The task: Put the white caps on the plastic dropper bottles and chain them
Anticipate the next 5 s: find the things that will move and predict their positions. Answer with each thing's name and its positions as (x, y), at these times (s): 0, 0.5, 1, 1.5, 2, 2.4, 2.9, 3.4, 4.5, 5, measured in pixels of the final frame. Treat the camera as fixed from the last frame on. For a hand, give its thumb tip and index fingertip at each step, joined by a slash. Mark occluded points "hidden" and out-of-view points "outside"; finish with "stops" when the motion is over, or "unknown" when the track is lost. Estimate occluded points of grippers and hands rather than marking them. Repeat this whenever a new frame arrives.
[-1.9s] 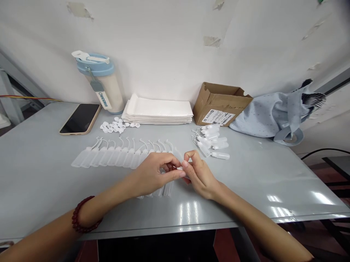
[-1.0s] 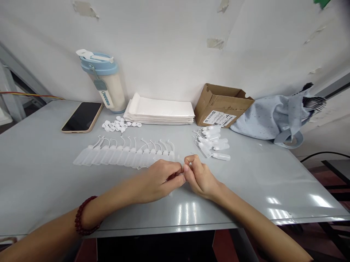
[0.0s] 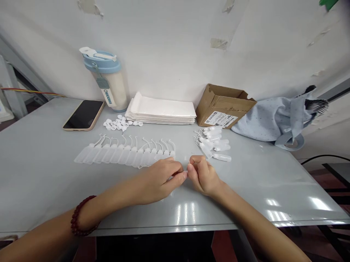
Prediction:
translucent plastic dropper bottle: hidden hidden (185, 164) (188, 172) (185, 160) (214, 130) (217, 132) (216, 131) hidden hidden
translucent plastic dropper bottle: (171, 186) (171, 186) (171, 186) (171, 186) (171, 186) (171, 186) (171, 186) (171, 186) (192, 157) (196, 152)
small white cap: hidden hidden (178, 162) (181, 173) (177, 159) (206, 131) (207, 132) hidden hidden hidden
small white cap: hidden hidden hidden hidden hidden hidden hidden hidden (149, 133) (168, 155)
left hand: (185, 174)/(174, 186) (184, 177)/(177, 181) (178, 159)/(169, 174) (179, 174)/(170, 183) (175, 162)/(168, 162) (129, 126)/(127, 127) (130, 128)/(121, 129) (133, 127)/(127, 126) (151, 135)/(146, 136) (171, 158)/(167, 158)
right hand: (190, 166)/(189, 167) (186, 165)/(187, 167) (181, 168)/(183, 163) (193, 164)/(192, 172) (183, 162)/(187, 163) (207, 138)/(210, 142) (212, 138)/(216, 141) (207, 142)/(208, 137) (189, 170)/(195, 149) (193, 156)/(201, 144)

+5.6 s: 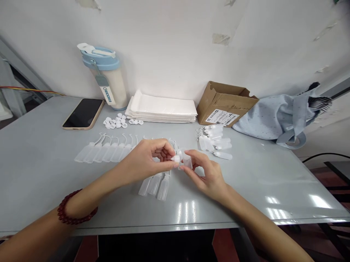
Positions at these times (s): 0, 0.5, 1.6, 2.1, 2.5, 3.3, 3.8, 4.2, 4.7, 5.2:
translucent plastic dropper bottle: (186, 160) (185, 163) (184, 165) (184, 165) (188, 168) (186, 166) (185, 167) (187, 166) (185, 169) (189, 168)
small white cap: (176, 159) (176, 158) (176, 165) (177, 163) (178, 165) (178, 163) (179, 165) stops
left hand: (178, 165)/(174, 161) (178, 164)/(172, 160) (176, 168)/(173, 169) (180, 167)/(175, 169) (176, 167)/(176, 169) (180, 164)/(175, 173) (179, 166)/(171, 176) (180, 167)/(174, 173) (181, 166)/(168, 181) (178, 168)/(172, 176)
right hand: (185, 168)/(185, 153) (183, 169)/(178, 155) (189, 164)/(180, 157) (184, 169)/(182, 159) (181, 172)/(177, 170) (182, 171)/(179, 159) (184, 173)/(177, 163) (183, 171)/(178, 170) (182, 174)/(180, 163) (182, 170)/(182, 148)

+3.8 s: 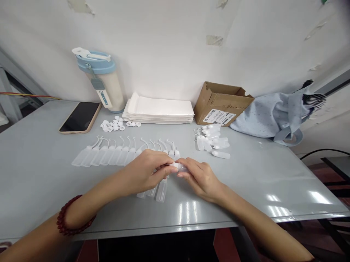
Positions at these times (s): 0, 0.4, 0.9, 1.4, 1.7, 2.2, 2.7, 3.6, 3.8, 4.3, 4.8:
translucent plastic dropper bottle: (183, 168) (184, 167) (183, 169) (187, 169) (186, 167) (185, 168) (188, 158) (185, 157) (185, 158) (213, 138) (212, 136)
small white cap: (176, 166) (176, 166) (177, 166) (177, 167) (176, 164) (178, 165) (181, 154) (181, 148) (182, 147) (208, 133) (207, 131)
left hand: (176, 167)/(169, 177) (177, 168)/(172, 174) (179, 167)/(166, 182) (175, 169)/(170, 177) (177, 168)/(171, 174) (179, 167)/(168, 181) (170, 152)/(172, 154) (163, 146)/(166, 148) (163, 147)/(166, 149) (151, 134)/(151, 136) (129, 126)/(132, 123)
right hand: (181, 174)/(175, 164) (181, 171)/(176, 171) (179, 175)/(178, 164) (180, 171)/(179, 149) (180, 172)/(180, 161) (180, 174)/(178, 165) (186, 160)/(183, 152) (180, 170)/(176, 157) (186, 164)/(179, 157) (209, 139)/(207, 132) (208, 138)/(209, 132)

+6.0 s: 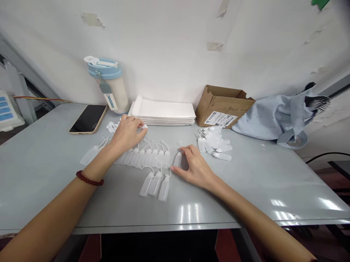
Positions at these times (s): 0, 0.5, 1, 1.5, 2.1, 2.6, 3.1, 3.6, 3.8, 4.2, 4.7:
translucent plastic dropper bottle: (177, 160) (182, 153) (181, 156) (180, 161) (184, 162) (183, 163) (183, 165) (183, 158) (181, 160) (181, 162) (184, 159)
small white cap: (144, 127) (159, 138) (172, 152) (173, 158) (177, 158) (175, 157) (175, 161) (173, 154) (173, 156) (173, 159) (174, 156)
left hand: (146, 129)/(143, 129) (162, 139)/(158, 140) (176, 155)/(175, 154) (177, 161)/(174, 160) (175, 158)/(179, 157) (177, 159)/(176, 148) (176, 162)/(178, 161) (175, 155)/(173, 154) (175, 157)/(173, 148) (175, 159)/(172, 145) (175, 159)/(173, 162)
right hand: (173, 168)/(178, 151) (177, 162)/(182, 145) (180, 164)/(177, 147) (181, 163)/(174, 155) (179, 166)/(177, 152) (178, 167)/(180, 153) (178, 166)/(187, 160) (180, 164)/(180, 156) (180, 164)/(177, 161) (182, 160)/(179, 172) (182, 163)/(179, 156)

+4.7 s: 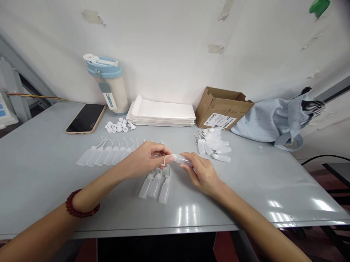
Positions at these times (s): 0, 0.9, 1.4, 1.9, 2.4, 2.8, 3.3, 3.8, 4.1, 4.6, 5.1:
translucent plastic dropper bottle: (184, 161) (183, 163) (188, 152) (217, 137) (213, 138) (207, 143) hidden hidden hidden hidden hidden
translucent plastic dropper bottle: (164, 191) (164, 191) (164, 191) (164, 191) (164, 191) (164, 191) (164, 191) (164, 191) (165, 189) (181, 168) (190, 161)
small white cap: (174, 157) (173, 161) (182, 149) hidden hidden hidden hidden hidden hidden hidden hidden
small white cap: hidden hidden hidden hidden hidden (133, 131) (134, 131) (135, 132) (135, 132) (138, 129) (170, 151)
left hand: (175, 160)/(174, 163) (174, 155)/(167, 167) (165, 145)/(164, 150) (131, 126)/(131, 123) (136, 130)/(134, 129) (136, 131)/(135, 130) (137, 132)/(135, 133) (137, 133)/(136, 133) (137, 133)/(136, 134) (141, 131)/(140, 130) (173, 153)/(173, 152)
right hand: (183, 165)/(179, 158) (182, 165)/(176, 166) (193, 152)/(187, 157) (215, 137)/(216, 133) (210, 140)/(212, 131) (205, 142)/(203, 137) (186, 167)/(183, 159) (159, 211)/(167, 175) (160, 204)/(166, 179) (180, 179)/(182, 157) (184, 164)/(185, 151)

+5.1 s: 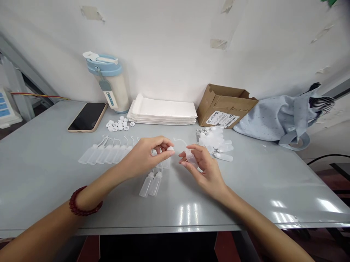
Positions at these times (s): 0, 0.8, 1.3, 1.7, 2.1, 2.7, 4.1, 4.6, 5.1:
translucent plastic dropper bottle: (191, 159) (190, 162) (189, 165) (188, 165) (189, 164) (190, 164) (187, 166) (190, 169) (189, 170)
small white cap: (171, 149) (178, 155) (179, 160) (179, 164) (178, 162) (180, 159) (179, 162) (178, 165) (182, 168)
left hand: (174, 152)/(174, 151) (181, 157)/(184, 156) (182, 161)/(183, 163) (180, 162)/(188, 157) (181, 158)/(183, 152) (184, 160)/(182, 159) (182, 163)/(178, 170) (179, 167)/(184, 165) (186, 171)/(189, 168)
right hand: (185, 163)/(186, 149) (184, 165)/(186, 158) (182, 167)/(186, 160) (182, 169)/(184, 157) (182, 166)/(179, 156) (183, 165)/(180, 155) (180, 169)/(179, 161) (180, 171)/(180, 165) (186, 162)/(192, 178)

